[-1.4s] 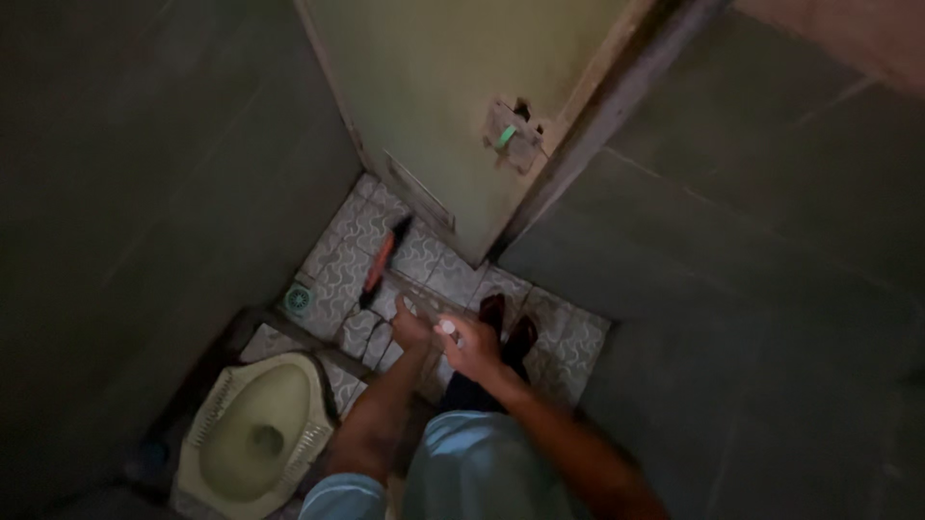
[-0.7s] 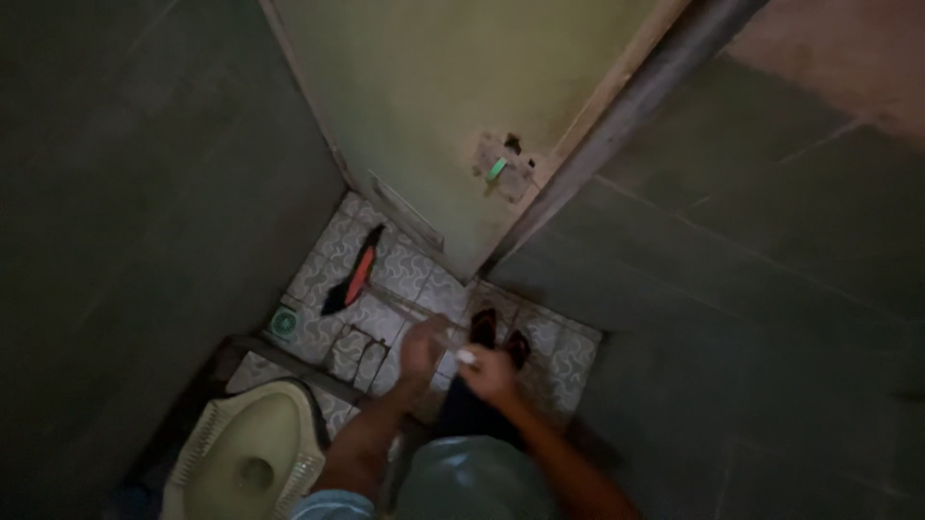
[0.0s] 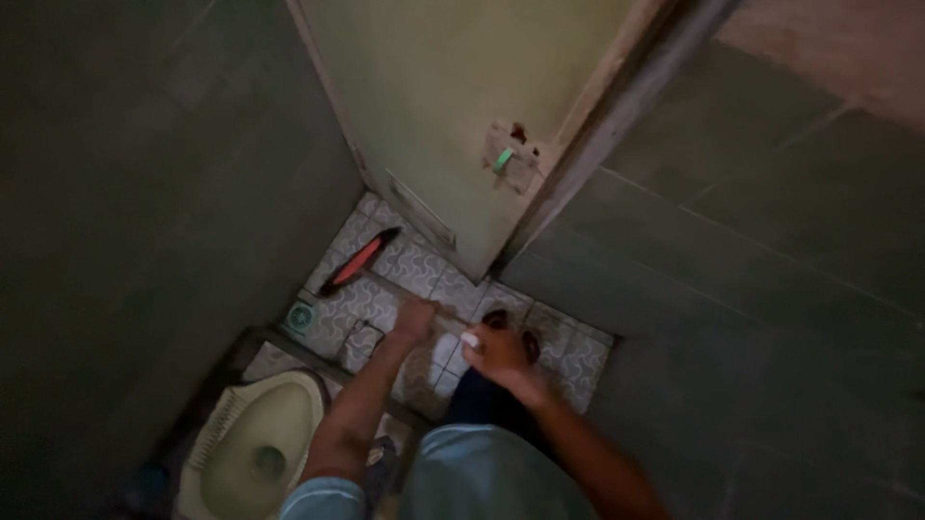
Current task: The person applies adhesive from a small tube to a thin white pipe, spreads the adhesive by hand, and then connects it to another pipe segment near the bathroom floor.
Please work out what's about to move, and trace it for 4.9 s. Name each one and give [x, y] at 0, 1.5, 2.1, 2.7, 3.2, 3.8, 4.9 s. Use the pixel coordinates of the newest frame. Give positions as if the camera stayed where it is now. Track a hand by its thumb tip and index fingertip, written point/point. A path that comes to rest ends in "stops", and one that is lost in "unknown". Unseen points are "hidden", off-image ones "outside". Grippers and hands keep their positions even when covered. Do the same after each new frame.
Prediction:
long-handled broom with orange and black head: [358, 261] [412, 300] [355, 250] [387, 259] [387, 275] [422, 291] [338, 249]
left hand: [428, 326]/[436, 312] [458, 347]/[463, 341] [426, 310]/[427, 307] [468, 326]/[478, 312] [430, 314]/[432, 303] [471, 327]/[466, 323] [384, 301]/[386, 282]
right hand: [466, 348]/[470, 339] [500, 382]/[503, 370] [465, 358]/[471, 347] [479, 338]/[480, 336] [453, 330]/[460, 329] [486, 350]/[490, 348] [402, 340]/[404, 334]

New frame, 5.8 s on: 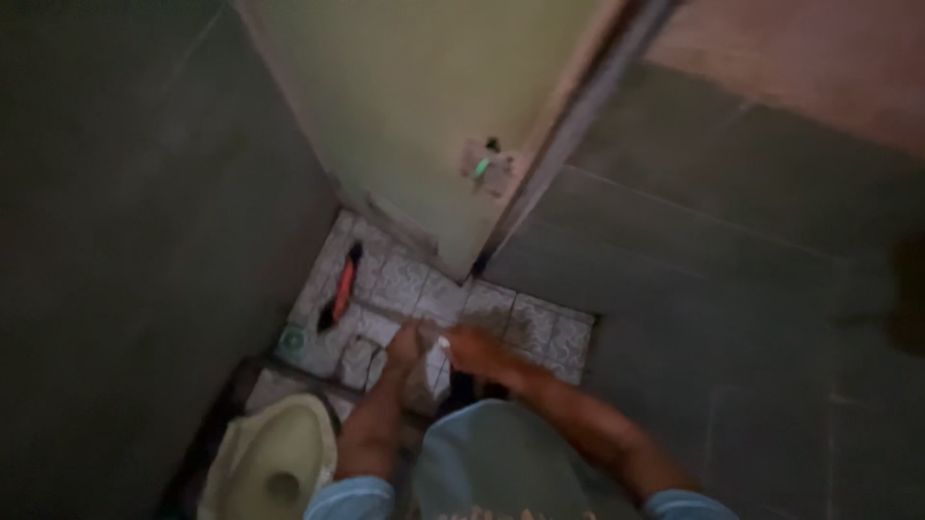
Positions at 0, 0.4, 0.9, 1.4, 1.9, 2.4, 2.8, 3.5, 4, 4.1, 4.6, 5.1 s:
long-handled broom with orange and black head: [344, 290] [397, 316] [386, 295] [346, 286] [365, 274] [397, 282] [403, 289] [353, 272] [434, 306] [434, 303] [357, 260] [390, 294]
left hand: [425, 326]/[422, 310] [435, 325]/[440, 320] [429, 334]/[427, 322] [409, 319]/[413, 307] [436, 319]/[439, 306] [456, 328]/[462, 314] [457, 332]/[461, 318] [431, 324]/[433, 302] [460, 324]/[467, 323] [460, 326]/[460, 321] [407, 318]/[409, 308] [447, 330]/[452, 318]
right hand: [440, 350]/[443, 347] [458, 351]/[457, 344] [452, 352]/[449, 342] [440, 334]/[440, 326] [481, 341]/[484, 334] [471, 342]/[471, 332] [487, 338]/[485, 332] [448, 336]/[443, 318] [474, 345]/[482, 337] [471, 337]/[481, 329] [443, 333]/[442, 320] [475, 343]/[475, 337]

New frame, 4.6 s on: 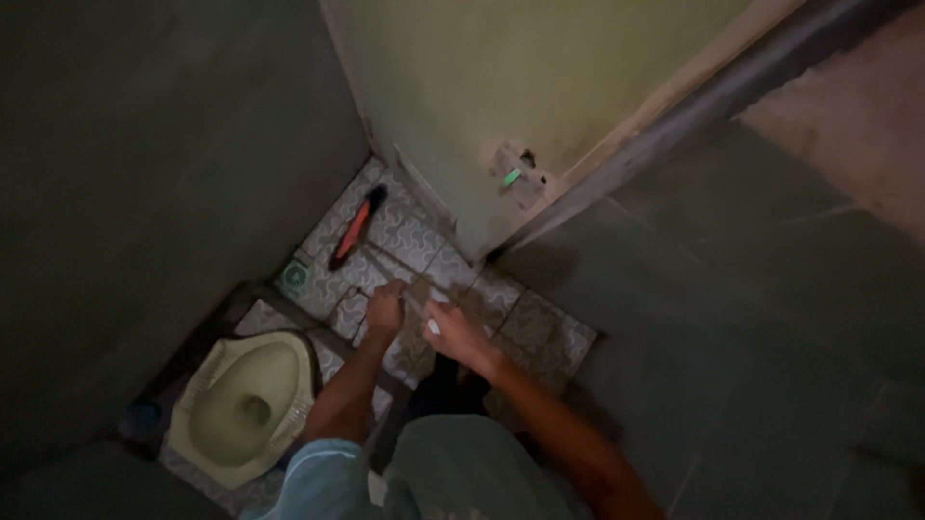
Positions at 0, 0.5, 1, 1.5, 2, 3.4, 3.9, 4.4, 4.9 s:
long-handled broom with orange and black head: [356, 230] [384, 270] [355, 283] [335, 258] [358, 276] [321, 252] [339, 258] [369, 293] [358, 260]
left hand: [399, 297]/[403, 286] [436, 317]/[444, 306] [419, 337]/[426, 322] [390, 318]/[396, 306] [402, 322]/[406, 305] [380, 300]/[386, 292] [409, 297]/[395, 287] [422, 298]/[432, 301] [421, 288]/[424, 295]
right hand: [426, 328]/[427, 315] [458, 342]/[460, 335] [447, 376]/[449, 364] [403, 364]/[409, 361] [413, 349]/[420, 342] [405, 337]/[410, 330] [425, 331]/[425, 317] [443, 348]/[445, 334] [441, 353]/[443, 337]

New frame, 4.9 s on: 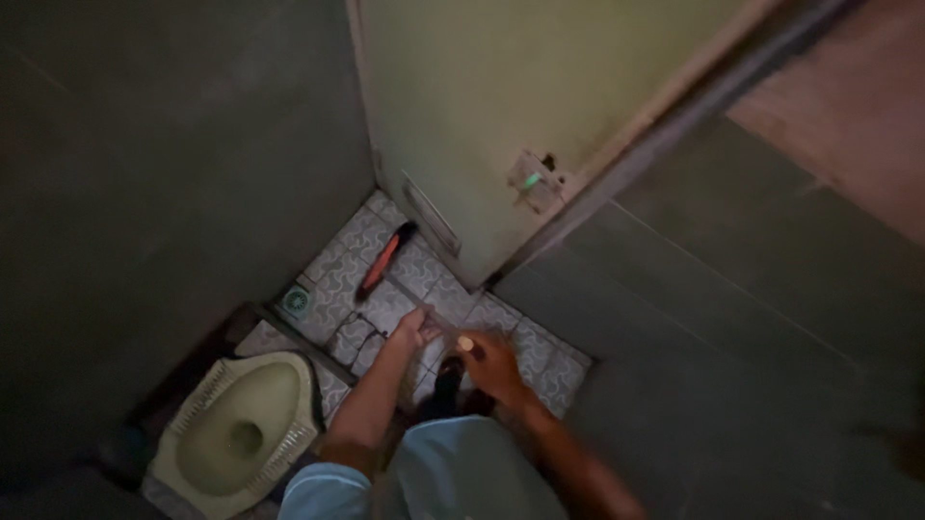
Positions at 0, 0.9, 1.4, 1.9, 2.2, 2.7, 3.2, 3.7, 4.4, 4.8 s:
long-handled broom with orange and black head: [383, 263] [376, 262] [422, 287] [383, 253] [360, 252] [349, 237] [355, 253] [369, 256] [378, 275] [366, 267]
left hand: [435, 298]/[437, 306] [447, 303]/[453, 306] [467, 318]/[477, 323] [441, 317]/[446, 323] [430, 315]/[425, 301] [401, 290]/[416, 290] [427, 300]/[427, 291] [427, 310]/[423, 300] [419, 317]/[424, 308] [407, 325]/[413, 314]
right hand: [461, 348]/[464, 333] [448, 338]/[449, 322] [489, 351]/[486, 340] [471, 365]/[471, 352] [460, 346]/[461, 339] [429, 339]/[438, 332] [437, 330]/[438, 327] [436, 318]/[448, 326] [433, 339]/[446, 344] [413, 346]/[425, 352]

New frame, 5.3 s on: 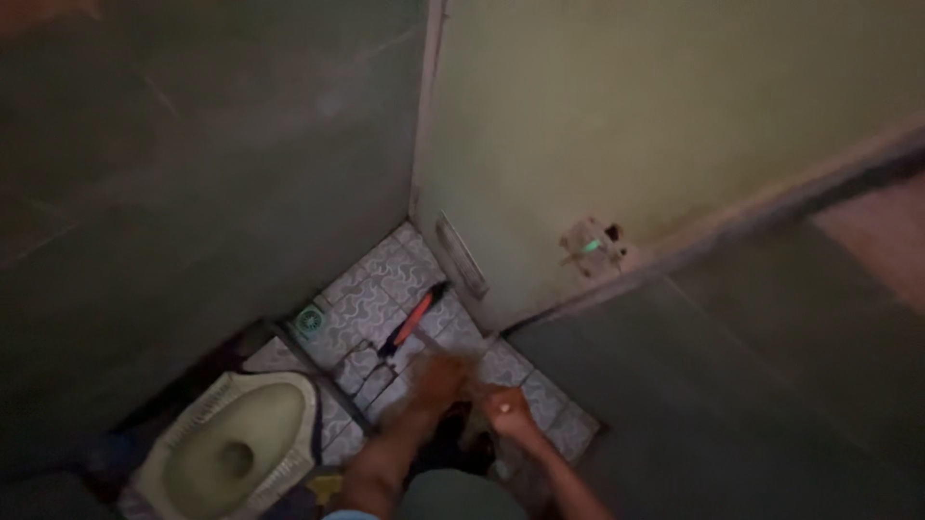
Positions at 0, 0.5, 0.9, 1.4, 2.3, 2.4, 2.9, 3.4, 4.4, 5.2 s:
long-handled broom with orange and black head: [413, 319] [391, 303] [404, 311] [411, 290] [399, 286] [411, 296] [473, 338] [405, 290] [455, 350] [384, 289]
left hand: [465, 383]/[466, 368] [445, 360]/[448, 353] [450, 363]/[460, 353] [440, 352]/[450, 336] [448, 330]/[451, 319] [448, 318]/[464, 315] [511, 377]/[514, 356] [450, 363]/[455, 346] [492, 379]/[498, 369] [435, 346]/[444, 334]
right hand: [484, 399]/[493, 407] [434, 378]/[447, 386] [478, 381]/[492, 390] [447, 376]/[462, 386] [478, 354]/[465, 341] [482, 363]/[474, 341] [554, 380]/[551, 366] [491, 401]/[488, 388] [523, 391]/[518, 375] [465, 385]/[462, 370]

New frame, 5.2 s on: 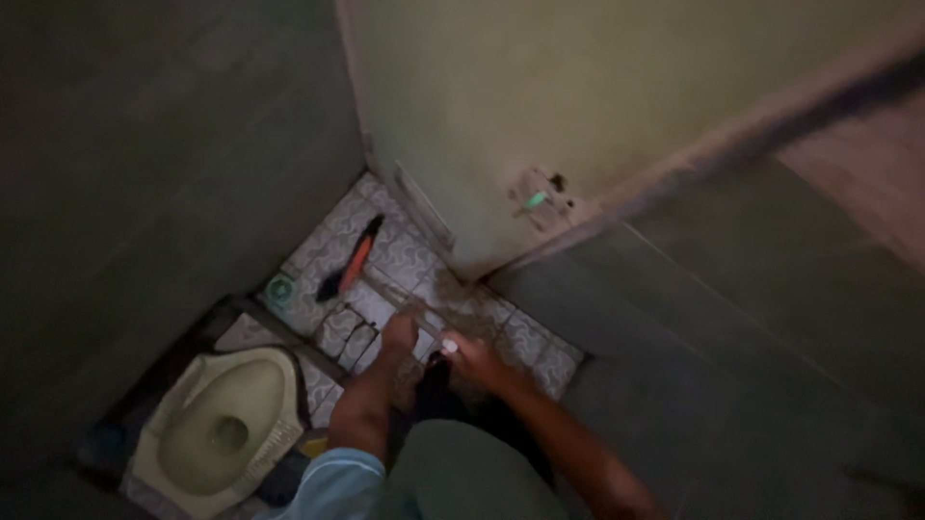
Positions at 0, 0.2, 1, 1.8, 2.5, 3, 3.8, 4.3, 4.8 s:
long-handled broom with orange and black head: [356, 263] [385, 297] [374, 301] [347, 251] [381, 268] [341, 234] [364, 222] [395, 269] [354, 236]
left hand: [415, 314]/[424, 302] [432, 332]/[442, 320] [428, 346]/[433, 335] [397, 305]/[398, 287] [418, 300]/[422, 291] [406, 298]/[413, 283] [410, 301]/[413, 283] [425, 306]/[432, 297] [420, 295]/[420, 281]
right hand: [446, 352]/[443, 337] [470, 364]/[467, 348] [474, 402]/[478, 385] [435, 344]/[436, 329] [450, 327]/[450, 312] [432, 330]/[430, 314] [437, 336]/[438, 326] [455, 335]/[460, 321] [444, 322]/[447, 310]

